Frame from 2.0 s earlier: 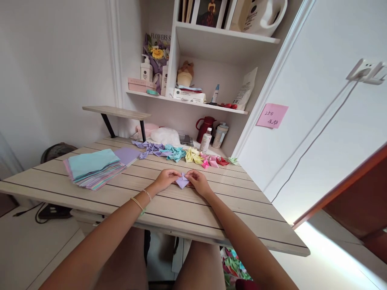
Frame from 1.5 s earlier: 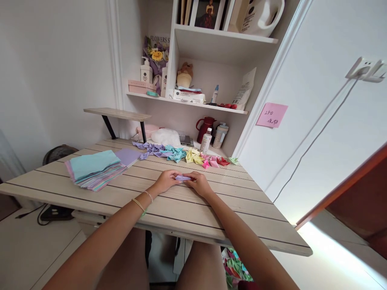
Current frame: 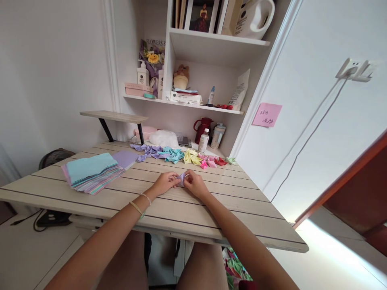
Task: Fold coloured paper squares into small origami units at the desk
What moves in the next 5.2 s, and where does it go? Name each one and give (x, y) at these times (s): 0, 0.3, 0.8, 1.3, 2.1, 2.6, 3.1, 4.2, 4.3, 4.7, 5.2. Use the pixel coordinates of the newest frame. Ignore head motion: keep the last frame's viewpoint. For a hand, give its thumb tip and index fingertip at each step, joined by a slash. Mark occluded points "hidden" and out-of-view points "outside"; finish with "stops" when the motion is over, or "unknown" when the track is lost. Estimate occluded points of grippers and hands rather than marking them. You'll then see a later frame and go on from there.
purple origami paper unit: (182, 179) (183, 181) (181, 182) (180, 183) (177, 179) (178, 180) (180, 178) (177, 177) (176, 176) (177, 171) (136, 160)
left hand: (181, 181)/(180, 179) (182, 181)/(183, 181) (182, 180)/(181, 182) (182, 181)/(182, 180) (182, 184)/(180, 183) (182, 182)/(181, 181) (180, 175)/(180, 173) (180, 178)/(177, 177) (179, 177)/(177, 176) (167, 165)/(172, 169) (169, 168)/(171, 172)
right hand: (184, 182)/(182, 177) (186, 181)/(180, 178) (184, 181)/(179, 178) (182, 183)/(176, 180) (182, 181)/(180, 179) (183, 182)/(182, 182) (184, 178)/(183, 180) (179, 184)/(180, 176) (180, 182)/(181, 176) (181, 177)/(181, 177) (132, 163)/(132, 148)

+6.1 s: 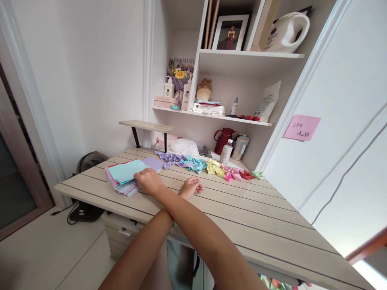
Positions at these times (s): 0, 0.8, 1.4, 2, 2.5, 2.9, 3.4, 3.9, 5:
light blue paper square: (128, 171) (125, 172) (199, 176) (206, 176) (206, 176) (204, 178) (200, 179) (205, 179) (203, 173)
left hand: (201, 181)/(199, 181) (203, 183)/(201, 183) (201, 181)/(185, 164) (203, 182)/(199, 177) (201, 179)/(196, 178) (201, 180)/(196, 177) (201, 181)/(199, 178) (204, 182)/(201, 180) (203, 180)/(198, 177)
right hand: (139, 181)/(138, 182) (144, 179)/(135, 176) (215, 180)/(212, 179) (218, 183)/(216, 182) (217, 179)/(215, 181) (216, 184)/(211, 176) (208, 192)/(202, 183) (214, 181)/(208, 184) (211, 186)/(209, 186)

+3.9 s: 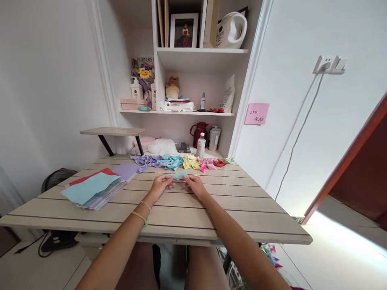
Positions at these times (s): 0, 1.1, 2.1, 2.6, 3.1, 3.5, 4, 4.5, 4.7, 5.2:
light blue paper square: (177, 176) (174, 171) (178, 175) (175, 174) (178, 177) (178, 178) (180, 184) (180, 188) (181, 188) (183, 189)
left hand: (175, 179)/(173, 178) (174, 178)/(171, 176) (177, 184)/(174, 180) (175, 180)/(171, 178) (174, 179)/(172, 179) (173, 178)/(173, 179) (175, 179)/(175, 181) (177, 180)/(176, 184) stops
right hand: (184, 177)/(181, 181) (182, 182)/(182, 182) (182, 180)/(183, 178) (182, 181)/(184, 179) (183, 181)/(185, 174) (183, 180)/(183, 178) (182, 183)/(180, 180) (183, 185)/(180, 184) (184, 185)/(180, 185) (185, 186)/(182, 171)

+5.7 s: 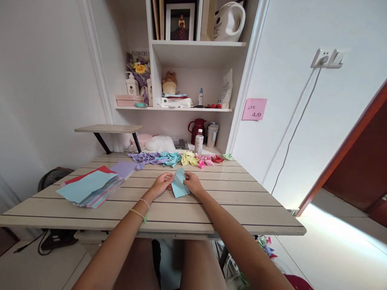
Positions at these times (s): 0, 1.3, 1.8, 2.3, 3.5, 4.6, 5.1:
light blue paper square: (180, 184) (183, 178) (186, 178) (187, 171) (181, 179) (173, 173) (178, 174)
right hand: (182, 183)/(178, 176) (184, 174)/(183, 172) (184, 176)/(184, 173) (184, 175)/(184, 173) (183, 179)/(182, 175) (177, 184)/(176, 179) (183, 174)/(182, 177)

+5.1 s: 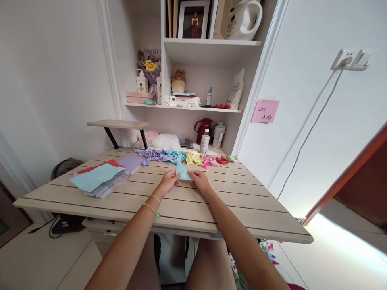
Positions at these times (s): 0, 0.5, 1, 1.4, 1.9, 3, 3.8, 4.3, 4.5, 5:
light blue paper square: (183, 172) (184, 172) (185, 174) (185, 174) (186, 179) (186, 182) (180, 172) (180, 172) (178, 175) (177, 174)
left hand: (183, 175)/(182, 176) (182, 173)/(180, 174) (182, 174)/(181, 175) (182, 174)/(181, 174) (182, 172)/(182, 178) (183, 173)/(183, 177) (178, 166)/(179, 167) (176, 164)/(178, 168) (176, 166)/(177, 166) (176, 165)/(174, 166)
right hand: (188, 172)/(187, 175) (186, 174)/(189, 179) (187, 171)/(187, 178) (187, 174)/(188, 178) (184, 179)/(182, 178) (187, 181)/(184, 176) (180, 168)/(179, 166) (181, 172)/(176, 166) (177, 173)/(173, 167) (180, 169)/(178, 168)

